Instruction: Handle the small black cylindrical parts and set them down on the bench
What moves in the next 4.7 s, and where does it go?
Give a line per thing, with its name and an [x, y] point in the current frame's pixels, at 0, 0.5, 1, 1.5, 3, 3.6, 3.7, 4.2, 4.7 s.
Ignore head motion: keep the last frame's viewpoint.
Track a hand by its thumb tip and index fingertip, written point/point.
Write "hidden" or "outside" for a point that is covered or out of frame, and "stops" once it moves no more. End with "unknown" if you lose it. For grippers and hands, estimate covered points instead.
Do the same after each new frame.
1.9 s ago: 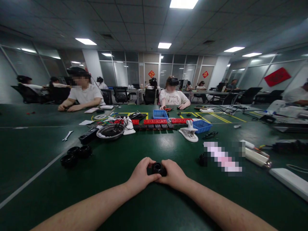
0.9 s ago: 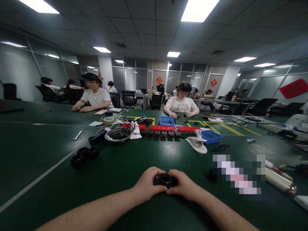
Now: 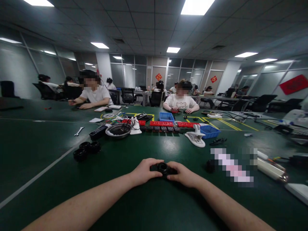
left hand: [162, 175]/[165, 161] [163, 176]/[161, 166] [162, 176]/[166, 164] [163, 178]/[165, 167] [162, 173]/[161, 164] [164, 181]/[167, 169] [164, 181]/[165, 170] [163, 177]/[163, 167] [163, 178]/[166, 166]
right hand: [168, 178]/[165, 172] [162, 177]/[168, 173] [168, 184]/[163, 170] [166, 184]/[168, 174] [160, 177]/[167, 171] [168, 187]/[166, 176] [166, 188]/[168, 176] [161, 181]/[167, 171] [169, 180]/[164, 173]

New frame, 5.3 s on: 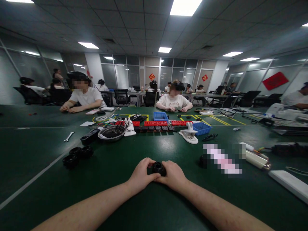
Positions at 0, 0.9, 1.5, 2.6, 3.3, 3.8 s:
right hand: [155, 179]/[162, 172] [159, 181]/[163, 171] [160, 182]/[157, 162] [156, 183]/[157, 167] [158, 183]/[163, 172] [159, 183]/[156, 166]

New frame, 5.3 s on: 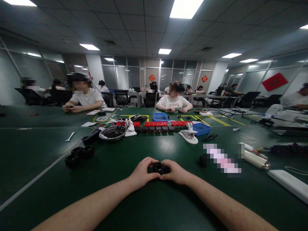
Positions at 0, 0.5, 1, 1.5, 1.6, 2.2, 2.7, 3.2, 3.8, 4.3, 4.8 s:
black cylindrical threaded part: [158, 167] [158, 165] [159, 167] [158, 167] [158, 168] [159, 169] [157, 167] [157, 167] [144, 167] [94, 168] [91, 168]
black cylindrical ring part: [164, 170] [163, 170] [165, 170] [162, 171] [163, 172] [165, 171] [162, 171] [161, 170] [166, 163] stops
left hand: [159, 175]/[159, 165] [159, 173]/[159, 163] [160, 176]/[162, 164] [159, 175]/[160, 164] [160, 175]/[162, 164] [160, 177]/[162, 165] [159, 174]/[157, 166] [161, 177]/[157, 168] [149, 173]/[145, 164] [100, 171]/[90, 158] [113, 185]/[115, 170]
right hand: [161, 179]/[161, 171] [157, 178]/[157, 163] [163, 179]/[160, 170] [156, 180]/[159, 161] [159, 182]/[157, 159] [162, 182]/[162, 172] [155, 182]/[161, 169] [157, 178]/[155, 162] [166, 169]/[167, 161] [164, 168]/[165, 160] [164, 168]/[164, 160]

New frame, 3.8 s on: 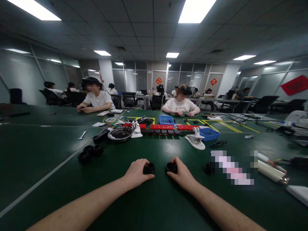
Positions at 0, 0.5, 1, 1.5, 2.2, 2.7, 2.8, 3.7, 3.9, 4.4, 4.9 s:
black cylindrical threaded part: [150, 169] [103, 166] [101, 166] hidden hidden hidden hidden hidden hidden hidden hidden
black cylindrical ring part: [171, 167] [171, 168] [171, 168] [171, 168] [171, 169] [125, 163] [116, 163] [92, 151] [95, 153] hidden hidden
black cylindrical fitting with ring: [209, 168] [209, 168] [209, 168] [209, 168] [209, 168] [209, 168] [209, 168] [209, 168] [209, 168] [204, 166] [200, 163]
left hand: [154, 176]/[150, 167] [108, 169]/[100, 156] [119, 184]/[122, 170] [109, 169]/[109, 160] [173, 181]/[174, 165] [124, 170]/[129, 162] [117, 168]/[122, 160] [96, 153]/[97, 146] [98, 157]/[99, 149] [111, 157]/[111, 144] [169, 185]/[174, 169]
right hand: [171, 173]/[172, 165] [169, 172]/[170, 164] [169, 172]/[170, 164] [169, 172]/[169, 164] [171, 164]/[171, 154] [171, 165]/[169, 157] [171, 165]/[169, 158] [169, 166]/[168, 162] [169, 166]/[168, 162] [190, 150]/[190, 148] [195, 163]/[195, 160]

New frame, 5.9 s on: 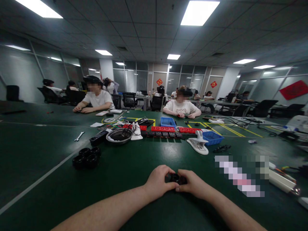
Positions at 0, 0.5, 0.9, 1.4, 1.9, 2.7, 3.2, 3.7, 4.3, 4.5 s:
right hand: [177, 189]/[179, 184] [176, 192]/[171, 179] [173, 187]/[177, 180] [177, 191]/[171, 183] [171, 186]/[175, 180] [173, 192]/[176, 185] [179, 190]/[175, 185] [170, 189]/[176, 182] [177, 191]/[177, 185] [173, 190]/[177, 182]

